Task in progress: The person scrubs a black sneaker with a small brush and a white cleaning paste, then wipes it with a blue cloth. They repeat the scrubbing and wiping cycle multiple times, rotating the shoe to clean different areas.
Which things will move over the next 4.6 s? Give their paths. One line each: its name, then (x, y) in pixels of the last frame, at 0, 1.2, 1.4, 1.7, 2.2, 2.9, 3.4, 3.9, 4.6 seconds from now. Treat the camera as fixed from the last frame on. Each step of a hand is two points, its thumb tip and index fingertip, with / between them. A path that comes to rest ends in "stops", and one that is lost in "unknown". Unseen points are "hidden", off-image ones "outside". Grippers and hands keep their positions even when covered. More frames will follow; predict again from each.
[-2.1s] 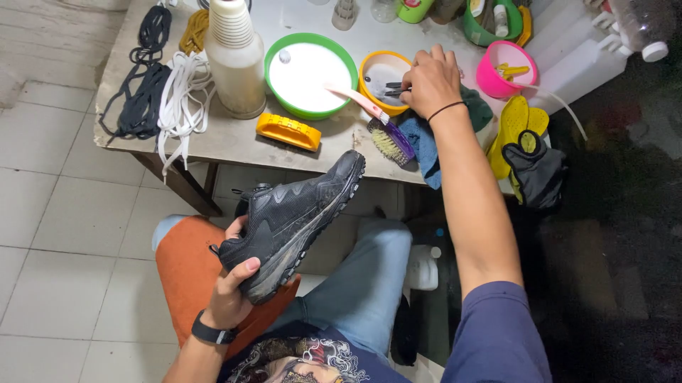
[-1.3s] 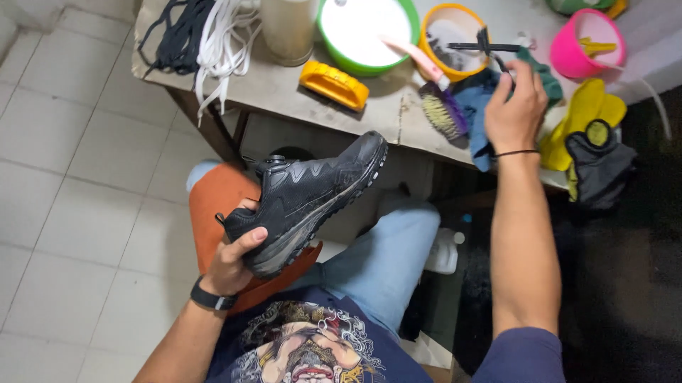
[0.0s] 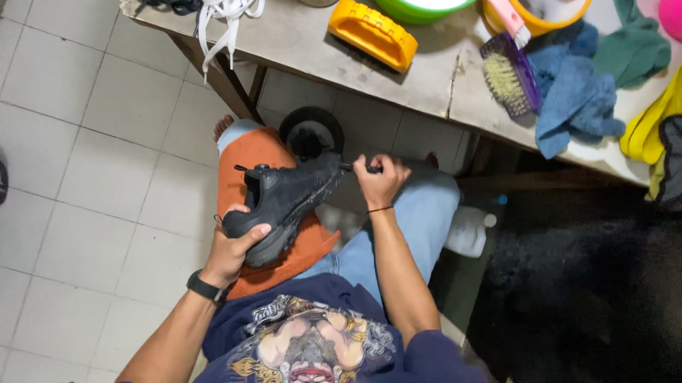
black sneaker: (282, 205) (281, 200) (278, 195) (282, 193) (282, 197) (288, 197) (292, 195) (292, 193) (245, 161)
small black brush: (362, 168) (350, 181) (343, 187) (335, 193) (333, 194) (301, 239) (317, 236) (316, 232) (367, 180)
left hand: (271, 227)/(255, 214) (267, 222)/(254, 214) (269, 220)/(258, 214) (283, 213)/(269, 214) (286, 211)/(276, 216) (294, 213)/(281, 218) (292, 210)/(280, 214) (286, 209)/(277, 212) (220, 191)/(218, 181)
right hand: (363, 158)/(372, 167) (342, 169)/(350, 180) (341, 176)/(350, 186) (328, 182)/(336, 195) (326, 184)/(337, 192) (293, 233)/(304, 242) (306, 227)/(320, 236) (304, 223)/(318, 234) (361, 161)/(375, 179)

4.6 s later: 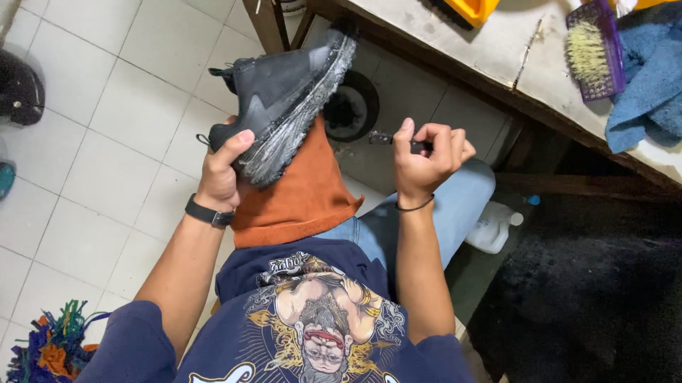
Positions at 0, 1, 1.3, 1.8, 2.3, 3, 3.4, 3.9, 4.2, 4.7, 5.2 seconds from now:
black sneaker: (282, 104) (325, 152) (328, 152) (324, 152) (326, 155) (331, 163) (333, 170) stops
small black brush: (407, 144) (377, 171) (368, 180) (368, 174) (371, 170) (396, 160) (420, 151) (421, 149) (430, 143) (434, 145) (412, 161)
left hand: (253, 132)/(252, 123) (317, 165)/(305, 169) (319, 166)/(308, 168) (321, 167)/(307, 173) (328, 173)/(312, 178) (310, 182)/(296, 186) (307, 188)/(293, 188) (304, 191)/(293, 187) (304, 190)/(296, 183) (305, 194)/(296, 184) (308, 190)/(297, 189)
right hand: (405, 122)/(416, 144) (373, 159)/(380, 170) (361, 164)/(369, 179) (366, 162)/(373, 175) (369, 158)/(376, 170) (392, 146)/(394, 162) (417, 136)/(420, 152) (413, 136)/(422, 147) (422, 135)/(430, 143) (428, 133)/(433, 144) (404, 149)/(413, 160)

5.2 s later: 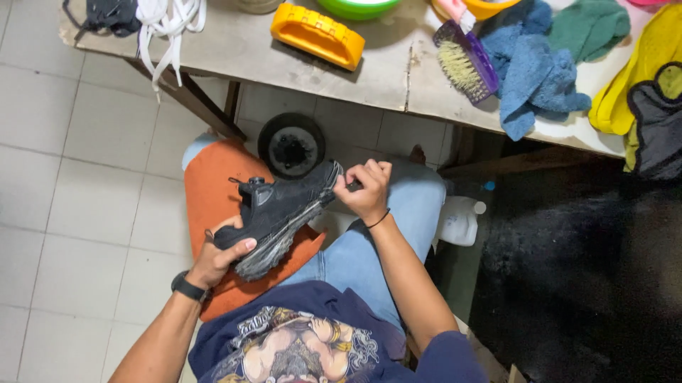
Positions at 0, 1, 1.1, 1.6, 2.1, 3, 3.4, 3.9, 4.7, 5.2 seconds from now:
black sneaker: (279, 216) (278, 210) (276, 209) (274, 206) (269, 203) (264, 201) (268, 200) stops
small black brush: (350, 186) (313, 217) (335, 192) (301, 224) (283, 243) (312, 215) (299, 240) (303, 235) (306, 233) (316, 217)
left hand: (256, 240)/(246, 242) (263, 233)/(250, 239) (260, 231)/(248, 238) (263, 222)/(254, 233) (268, 222)/(257, 233) (261, 214)/(253, 225) (261, 213)/(254, 224) (260, 211)/(254, 223) (260, 212)/(250, 222) (255, 207)/(243, 213)
right hand: (339, 176)/(350, 185) (301, 207)/(310, 216) (330, 182)/(333, 192) (289, 217)/(296, 226) (272, 235)/(282, 245) (302, 204)/(308, 216) (288, 231)/(298, 244) (292, 225)/(302, 237) (291, 225)/(302, 236) (305, 204)/(314, 218)

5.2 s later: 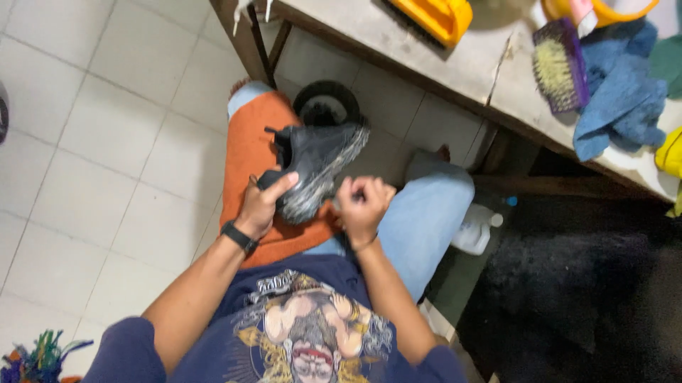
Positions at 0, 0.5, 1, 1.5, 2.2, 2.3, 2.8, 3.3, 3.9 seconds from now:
black sneaker: (312, 168) (318, 177) (318, 181) (321, 187) (326, 186) (336, 184) (353, 182) (371, 156) (338, 188)
small black brush: (354, 197) (385, 168) (409, 156) (407, 154) (550, 163) (676, 116) (659, 5) stops
blue cloth: (618, 109) (618, 109) (618, 109) (618, 109) (618, 109) (618, 109) (618, 109) (338, 204) (389, 164)
left hand: (297, 172)/(281, 176) (295, 188)/(289, 190) (287, 196)/(277, 200) (287, 201)/(277, 205) (281, 210)/(268, 209) (289, 209)/(274, 205) (310, 205)/(290, 207) (295, 159)/(329, 173) (315, 200)/(304, 207)
right hand: (348, 181)/(354, 197) (385, 153)/(387, 168) (406, 143)/(409, 156) (401, 140)/(405, 151) (565, 147)/(571, 138) outside (651, 79)/(656, 93) (301, 272)/(310, 231) (370, 195)/(376, 193)

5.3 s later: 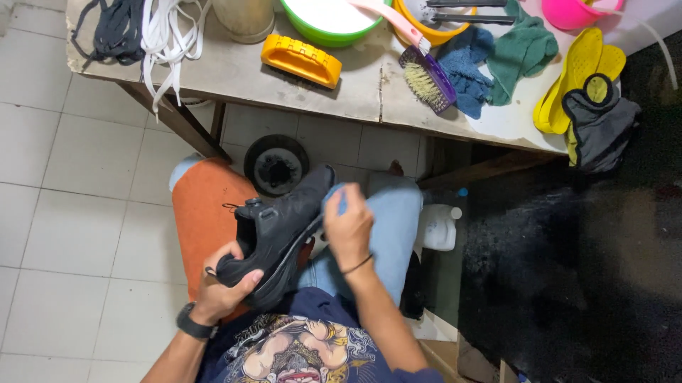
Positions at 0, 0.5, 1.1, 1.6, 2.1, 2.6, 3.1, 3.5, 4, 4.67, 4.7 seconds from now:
black sneaker: (277, 234) (274, 232) (252, 205) (308, 214) (281, 208) (303, 196) (302, 197) (281, 207) (233, 236) (238, 228) (238, 231)
small black brush: (469, 18) (469, 18) (469, 18) (469, 18) (469, 18) (462, 18) (463, 34) (491, 27) (304, 185) (288, 208) (291, 205)
blue cloth: (336, 200) (336, 182) (307, 242) (337, 253) (445, 177) (473, 111) stops
left hand: (259, 271)/(235, 271) (253, 269)/(234, 268) (227, 212)/(231, 217) (226, 248)/(209, 159) (249, 214)/(285, 203) (280, 198)/(303, 187) (284, 200)/(301, 183) (265, 206)/(277, 199) (234, 215)/(240, 216) (243, 206)/(244, 209) (244, 206)/(244, 209)
right hand: (340, 194)/(339, 200) (343, 165)/(344, 169) (280, 259)/(304, 210) (328, 219)/(333, 187) (452, 144)/(474, 124) (462, 12)/(495, 5) (473, 37)/(473, 39) (500, 36)/(494, 28) (293, 178)/(309, 185) (275, 198)/(292, 199) (272, 203)/(291, 203)

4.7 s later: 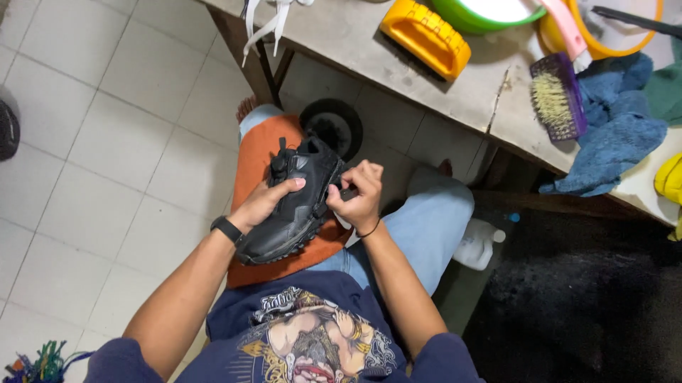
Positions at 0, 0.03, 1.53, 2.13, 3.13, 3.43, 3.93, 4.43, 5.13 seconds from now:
black sneaker: (291, 202) (291, 205) (309, 205) (306, 206) (287, 215) (287, 214) (289, 211) (293, 211) (299, 205)
small black brush: (345, 195) (349, 193) (361, 240) (342, 241) (365, 181) (357, 189) (357, 194) (361, 200) (355, 214)
left hand: (305, 183)/(300, 183) (305, 183)/(300, 183) (326, 185)/(306, 179) (321, 189)/(311, 186) (295, 195)/(295, 190) (302, 195)/(301, 192) (301, 187)/(299, 183) (303, 187)/(300, 186) (310, 182)/(304, 183)
right hand: (335, 180)/(352, 187) (331, 185)/(350, 191) (352, 225)/(359, 240) (325, 229)/(339, 244) (354, 171)/(362, 181) (343, 178)/(356, 188) (347, 181)/(358, 192) (353, 184)/(362, 199) (345, 199)/(350, 213)

